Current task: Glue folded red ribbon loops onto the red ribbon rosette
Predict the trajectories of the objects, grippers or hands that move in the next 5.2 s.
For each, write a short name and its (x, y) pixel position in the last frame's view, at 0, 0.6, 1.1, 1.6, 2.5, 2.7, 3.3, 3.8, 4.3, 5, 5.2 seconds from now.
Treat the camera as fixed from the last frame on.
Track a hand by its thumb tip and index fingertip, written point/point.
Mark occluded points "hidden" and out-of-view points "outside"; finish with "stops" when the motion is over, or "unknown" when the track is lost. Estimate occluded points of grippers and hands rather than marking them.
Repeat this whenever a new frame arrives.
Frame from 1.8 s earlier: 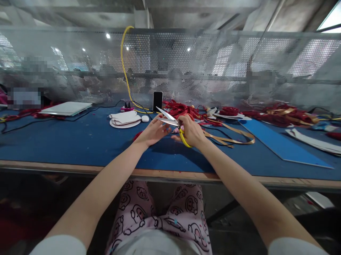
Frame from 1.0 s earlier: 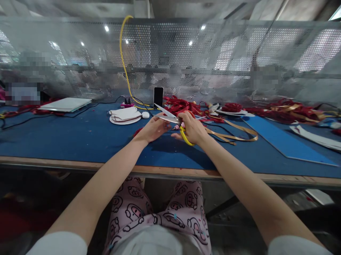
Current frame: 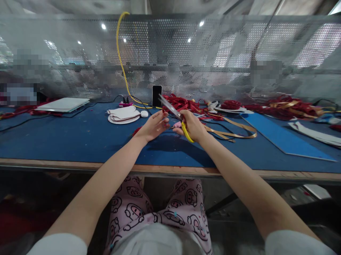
yellow-handled scissors: (180, 119) (212, 114) (219, 123) (219, 124) stops
small red ribbon loop: (165, 113) (165, 116) (171, 121) (169, 120) (174, 122) stops
left hand: (165, 112)/(165, 115) (164, 115)/(164, 116) (174, 121)/(172, 123) (171, 120)/(170, 122) (176, 124)/(175, 124) (175, 124)/(174, 123) (173, 124)/(169, 119) (174, 127)/(169, 117) (172, 123)/(172, 120) (173, 122)/(175, 125) (173, 123)/(173, 124)
right hand: (171, 129)/(178, 115) (214, 119)/(220, 113) (216, 127)/(222, 124) unknown

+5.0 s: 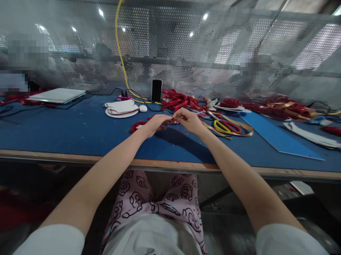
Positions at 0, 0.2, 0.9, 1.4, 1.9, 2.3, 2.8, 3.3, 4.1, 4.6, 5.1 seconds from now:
pink hot glue gun: (176, 121) (176, 121) (176, 121) (176, 121) (176, 121) (183, 120) (187, 107) stops
left hand: (173, 118)/(174, 121) (172, 118)/(172, 120) (172, 116)/(172, 119) (175, 120)/(174, 122) (174, 121)/(171, 121) (171, 121)/(169, 122) (166, 119)/(165, 122) stops
right hand: (174, 118)/(174, 118) (174, 118)/(174, 118) (174, 118)/(174, 120) (174, 119)/(175, 121) (185, 113)/(185, 115) (185, 126)/(190, 126) (186, 115)/(193, 109) (186, 113)/(190, 112) stops

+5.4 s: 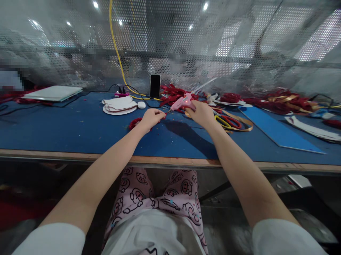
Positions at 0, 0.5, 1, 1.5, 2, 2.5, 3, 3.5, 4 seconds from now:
pink hot glue gun: (184, 102) (184, 102) (185, 103) (175, 121) stops
red ribbon rosette: (135, 124) (135, 124) (135, 124) (135, 124) (135, 124) (135, 124) (135, 124) (135, 124) (156, 129)
small red ribbon loop: (166, 115) (166, 114) (168, 113) (171, 108) (175, 110) (171, 108) (171, 108) (170, 112) (165, 118)
left hand: (166, 115)/(165, 119) (166, 116)/(165, 119) (168, 113)/(167, 115) (171, 109)/(170, 110) (173, 110)/(173, 111) (171, 110)/(169, 107) (171, 110)/(169, 106) (137, 126)/(137, 123) (156, 121)/(154, 121)
right hand: (186, 108)/(189, 107) (186, 109)/(189, 107) (186, 110)/(190, 108) (180, 112)/(181, 113) (175, 111)/(174, 113) (172, 110)/(171, 109) (172, 107)/(172, 107) (172, 112)/(170, 113) (166, 120)/(164, 121)

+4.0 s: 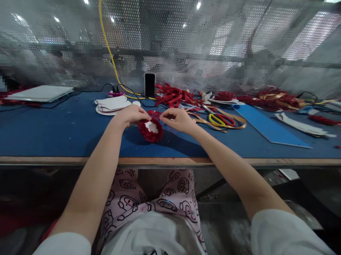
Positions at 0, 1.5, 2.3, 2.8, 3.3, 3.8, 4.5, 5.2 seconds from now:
pink hot glue gun: (170, 121) (170, 121) (170, 121) (170, 121) (178, 117) (178, 105) (182, 100) (174, 113)
red ribbon rosette: (151, 129) (156, 133) (157, 134) (157, 134) (137, 127) (127, 129) stops
small red ribbon loop: (160, 118) (154, 123) hidden hidden hidden hidden hidden hidden
small red ribbon loop: hidden hidden hidden hidden hidden hidden (159, 122) (163, 131)
left hand: (151, 120)/(150, 121) (154, 124)/(152, 126) (156, 125)/(160, 122) (159, 130)/(162, 124) (145, 124)/(148, 117) (144, 120)/(148, 116) (158, 122)/(157, 124) (154, 124)/(162, 129)
right hand: (161, 119)/(160, 120) (156, 125)/(153, 126) (174, 110)/(169, 110) (180, 109)/(176, 110) (178, 120)/(181, 120) (179, 111)/(183, 108) (181, 108)/(186, 104) (179, 120)/(180, 116)

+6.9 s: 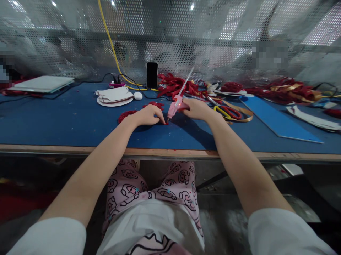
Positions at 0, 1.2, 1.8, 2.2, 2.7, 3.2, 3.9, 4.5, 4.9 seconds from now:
pink hot glue gun: (176, 106) (175, 102) (185, 101) (183, 105) (176, 108) stops
small red ribbon loop: (166, 123) (166, 123) (166, 124) (166, 124) (166, 124) (166, 123) (168, 116) (170, 104) (172, 101)
left hand: (156, 119)/(166, 126) (158, 121)/(165, 125) (159, 120)/(163, 123) (161, 121)/(163, 123) (163, 121)/(164, 122) (162, 122)/(165, 124) (164, 117)/(165, 118) (167, 107)/(167, 108) (163, 100)/(166, 106)
right hand: (182, 111)/(182, 108) (181, 105)/(177, 97) (186, 108)/(186, 106) (184, 106)/(186, 110) (174, 121)/(170, 121) (173, 122)/(168, 123) (175, 106)/(172, 108) (172, 107)/(169, 105) (174, 102)/(172, 100)

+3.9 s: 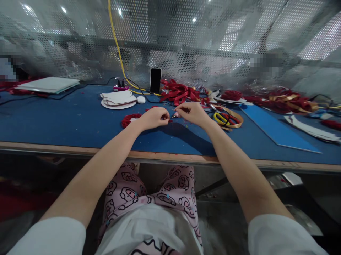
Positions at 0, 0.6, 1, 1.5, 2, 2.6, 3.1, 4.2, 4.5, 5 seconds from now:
small red ribbon loop: (170, 120) (173, 110) (174, 106) (172, 108) (171, 109) (170, 109) (170, 109) (173, 106) stops
left hand: (166, 121)/(167, 122) (169, 112)/(169, 113) (166, 105)/(168, 111) (172, 107)/(171, 113) (170, 108)/(169, 115) (168, 110)/(167, 113) (169, 110)/(169, 113) (176, 111)/(172, 108) stops
right hand: (177, 111)/(174, 113) (174, 112)/(172, 110) (176, 107)/(174, 106) (176, 109)/(173, 108) (175, 111)/(172, 110) (173, 113)/(170, 105) (173, 114)/(171, 108) (175, 110)/(174, 108) stops

